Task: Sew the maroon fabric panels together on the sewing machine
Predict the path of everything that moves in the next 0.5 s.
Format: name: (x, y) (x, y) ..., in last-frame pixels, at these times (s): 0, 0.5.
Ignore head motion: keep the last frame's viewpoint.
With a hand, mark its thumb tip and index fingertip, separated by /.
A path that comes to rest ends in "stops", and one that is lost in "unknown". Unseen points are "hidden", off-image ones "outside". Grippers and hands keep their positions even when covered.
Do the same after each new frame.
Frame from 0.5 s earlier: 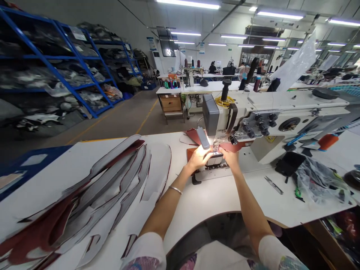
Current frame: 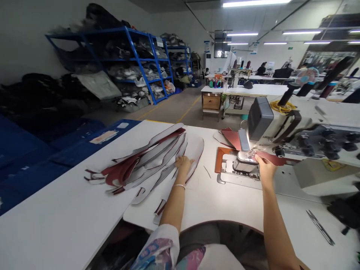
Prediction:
maroon fabric panel with grey backing: (186, 171) (187, 181)
left hand: (195, 153)/(189, 154) (197, 160)/(197, 155)

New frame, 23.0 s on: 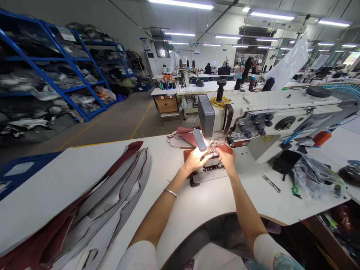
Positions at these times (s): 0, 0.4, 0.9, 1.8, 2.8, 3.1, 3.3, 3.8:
maroon and grey fabric panel: (79, 204) (79, 204) (36, 225) (128, 220) (167, 221) (199, 208) (202, 205) (210, 189)
left hand: (211, 156)/(210, 155) (211, 156)/(211, 155) (122, 159)/(117, 165) (140, 190)/(152, 183) (198, 177)/(202, 172) (201, 178)/(206, 181) (207, 171)/(203, 177) (212, 155)/(214, 155)
right hand: (218, 148)/(219, 153) (218, 148)/(220, 151) (218, 148)/(221, 149) (194, 182)/(197, 167) (212, 187)/(207, 185) (217, 179)/(214, 175) (218, 171)/(214, 170) (219, 151)/(221, 152)

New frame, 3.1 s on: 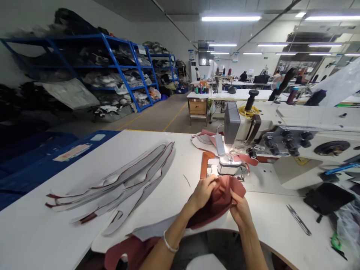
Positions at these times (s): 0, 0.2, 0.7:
maroon and grey fabric panel: (205, 210) (208, 208) (219, 195)
left hand: (214, 183)/(217, 187) (221, 177)/(216, 183) (230, 163)/(231, 164)
right hand: (229, 189)/(227, 184) (233, 181)/(228, 179) (237, 161)/(239, 163)

